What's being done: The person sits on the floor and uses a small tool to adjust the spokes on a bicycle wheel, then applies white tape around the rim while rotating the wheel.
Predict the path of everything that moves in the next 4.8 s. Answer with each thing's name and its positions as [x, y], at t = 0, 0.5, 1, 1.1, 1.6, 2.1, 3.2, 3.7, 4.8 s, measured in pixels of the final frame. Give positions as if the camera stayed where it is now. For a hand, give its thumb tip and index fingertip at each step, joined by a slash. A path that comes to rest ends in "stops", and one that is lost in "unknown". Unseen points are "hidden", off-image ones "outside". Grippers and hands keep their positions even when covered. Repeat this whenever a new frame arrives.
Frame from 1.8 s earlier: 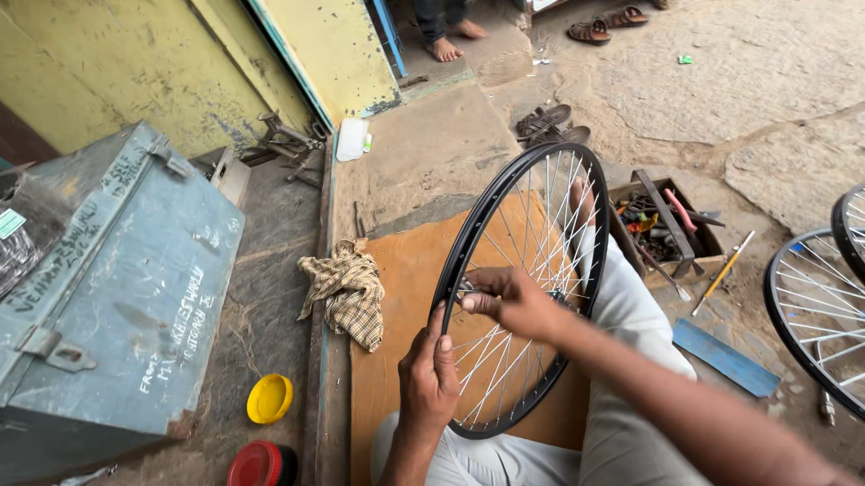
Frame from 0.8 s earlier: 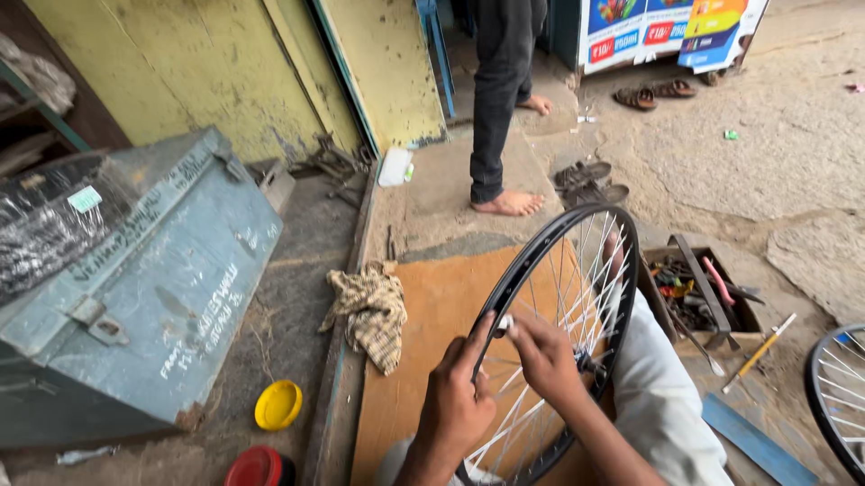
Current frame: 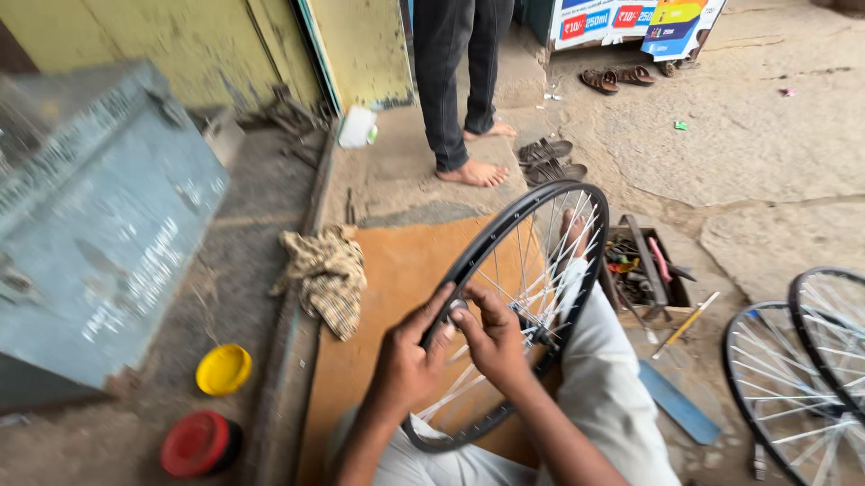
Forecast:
black bicycle wheel: [507, 317] [507, 295] [503, 300] [505, 303] [504, 311] [510, 305] [521, 288] [524, 289] [521, 302]
round metal spoke wrench: [456, 311] [450, 312] [462, 288] [467, 285] [452, 292] [457, 296] [428, 297] [422, 300] [459, 292]
left hand: [447, 324]/[446, 284] [440, 321]/[442, 275] [446, 316]/[444, 273] [447, 315]/[443, 274] [436, 313]/[441, 278] [445, 314]/[448, 276] [412, 324]/[416, 289] [396, 321]/[401, 286] [446, 316]/[445, 279]
right hand: [452, 316]/[454, 295] [453, 325]/[449, 309] [458, 306]/[468, 275] [462, 302]/[468, 274] [453, 297]/[450, 285] [445, 297]/[443, 278] [425, 315]/[423, 284] [420, 308]/[420, 282] [459, 292]/[468, 283]

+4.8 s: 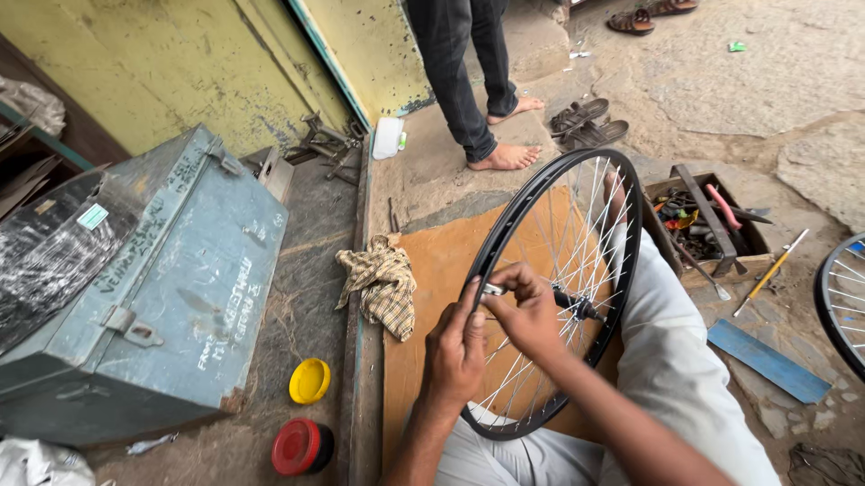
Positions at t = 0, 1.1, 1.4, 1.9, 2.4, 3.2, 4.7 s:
black bicycle wheel: [551, 294] [535, 302] [529, 301] [557, 304] [572, 305] [548, 301] [554, 310]
round metal spoke wrench: [493, 290] [483, 285] [485, 291] [525, 304] [527, 307] [507, 283] [506, 291]
left hand: [479, 314]/[475, 279] [478, 311]/[468, 278] [482, 318]/[474, 282] [510, 337]/[501, 296] [512, 341]/[505, 301] [499, 317]/[489, 280] [503, 322]/[490, 285]
right hand: [494, 290]/[502, 281] [476, 293]/[464, 271] [491, 302]/[472, 283] [529, 288]/[516, 289] [518, 311]/[524, 288] [491, 303]/[494, 290] [498, 318]/[494, 295]

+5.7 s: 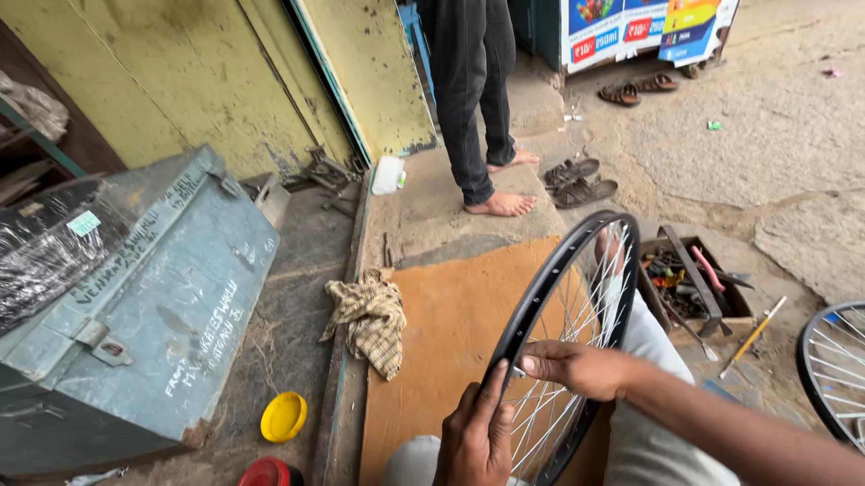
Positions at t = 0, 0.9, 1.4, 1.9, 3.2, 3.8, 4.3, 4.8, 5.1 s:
black bicycle wheel: [565, 348] [578, 338] [549, 345] [548, 339] [545, 352] [564, 328] [548, 340] [564, 349] [572, 340]
round metal spoke wrench: [520, 369] [555, 334] [497, 322] [525, 293] [486, 339] [467, 360] [484, 354] [502, 368] [522, 370]
left hand: [507, 402]/[501, 360] [554, 359]/[545, 316] [487, 344]/[487, 308] [520, 323]/[512, 289] [440, 367]/[439, 333] [449, 369]/[447, 352] [465, 358]/[466, 349] [486, 367]/[486, 358] [506, 367]/[505, 357]
right hand: [525, 371]/[513, 368] [535, 352]/[524, 328] [489, 344]/[475, 329] [508, 314]/[503, 301] [480, 359]/[490, 320] [477, 354]/[472, 373] [489, 371]/[483, 352] [498, 376]/[496, 359] [521, 379]/[525, 358]

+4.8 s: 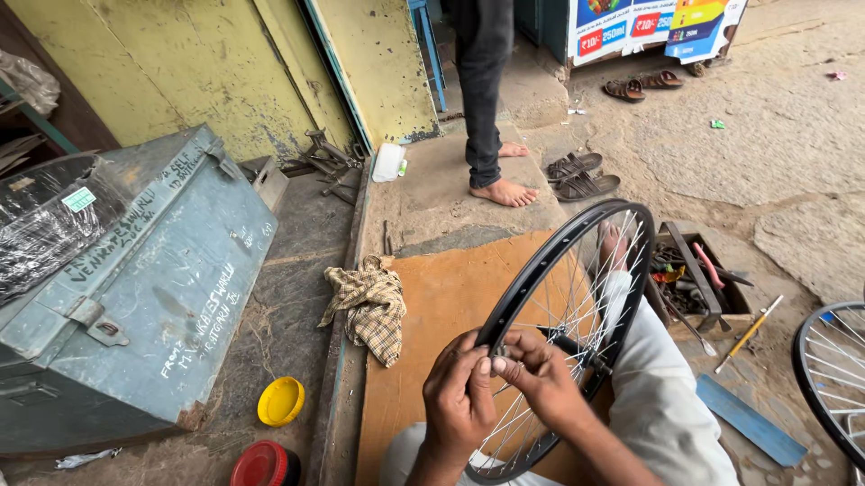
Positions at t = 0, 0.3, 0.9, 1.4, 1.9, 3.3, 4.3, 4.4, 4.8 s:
black bicycle wheel: [561, 337] [569, 328] [570, 321] [562, 333] [567, 333] [567, 333] [562, 323] [569, 319] [546, 317]
round metal spoke wrench: [497, 356] [517, 358] [532, 355] [519, 361] [521, 369] [522, 335] [516, 342] [512, 342] [513, 333]
left hand: [482, 356]/[482, 347] [502, 356]/[501, 346] [518, 349]/[515, 340] [507, 359]/[504, 351] [509, 362]/[504, 351] [499, 371]/[492, 331] [498, 379]/[492, 340] [493, 379]/[488, 341] [508, 373]/[497, 334]
right hand: [493, 365]/[492, 347] [517, 367]/[521, 346] [510, 352]/[509, 338] [533, 355]/[523, 345] [516, 372]/[511, 365] [505, 335]/[497, 311] [496, 359]/[498, 344] [499, 353]/[502, 342] [494, 342]/[483, 319]

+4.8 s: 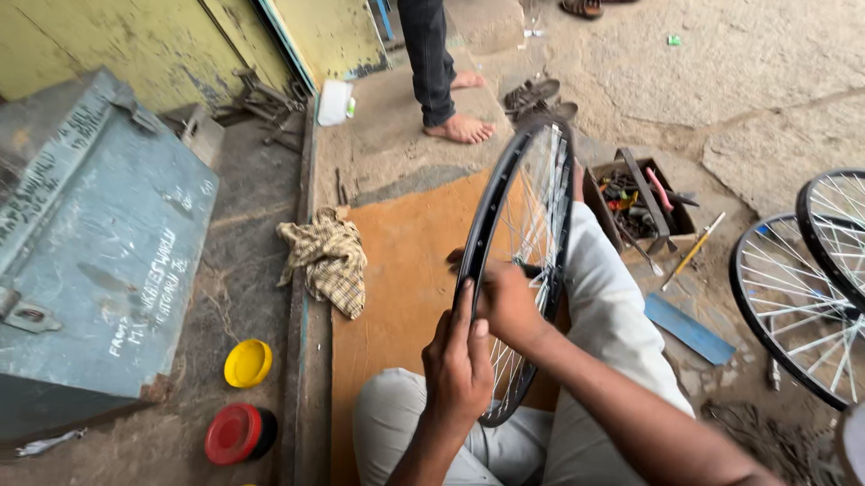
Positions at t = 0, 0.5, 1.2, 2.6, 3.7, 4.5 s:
black bicycle wheel: [516, 270] [529, 280] [534, 283] [533, 287] [563, 298] [534, 282]
round metal spoke wrench: [484, 288] [487, 298] [480, 312] [488, 290] [529, 307] [482, 284]
left hand: [477, 328]/[466, 289] [469, 336]/[463, 297] [465, 344]/[461, 307] [467, 326]/[463, 286] [517, 343]/[514, 298] [460, 317]/[457, 284]
right hand: [465, 297]/[452, 274] [486, 305]/[480, 294] [489, 311]/[470, 305] [473, 297]/[466, 281] [515, 325]/[493, 298] [459, 301]/[465, 290]

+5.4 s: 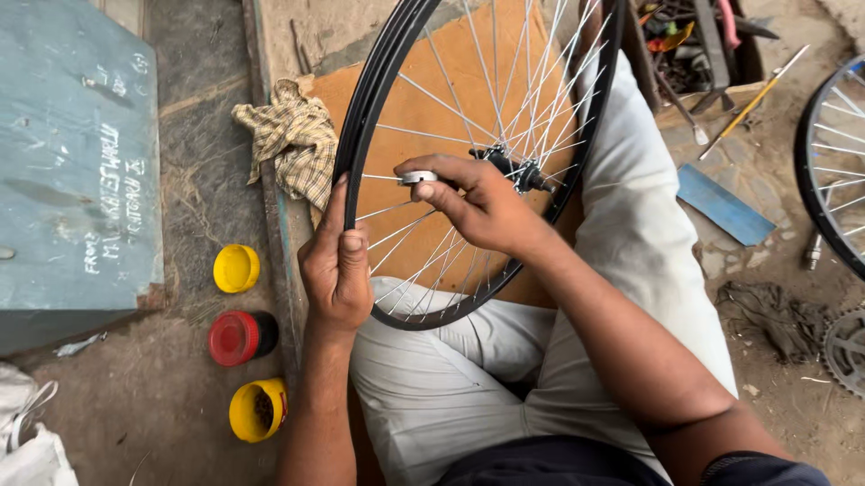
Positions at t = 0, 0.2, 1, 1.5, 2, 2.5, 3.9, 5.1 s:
black bicycle wheel: [480, 146] [496, 126] [498, 183] [502, 191] [514, 164] [501, 158] stops
round metal spoke wrench: [418, 178] [400, 166] [423, 220] [443, 226] [455, 229] [440, 195] [423, 189] [436, 191]
left hand: [354, 230]/[346, 180] [361, 228]/[352, 176] [394, 259]/[393, 213] [418, 280]/[412, 226] [424, 255]/[422, 225] [413, 246]/[405, 208] [405, 219]/[399, 177] [415, 221]/[410, 179]
right hand: [412, 190]/[396, 168] [417, 181]/[395, 167] [431, 209]/[432, 238] [428, 247]/[407, 220] [464, 247]/[474, 247] [421, 226]/[425, 205] [431, 160]/[421, 188] [416, 213]/[407, 183]

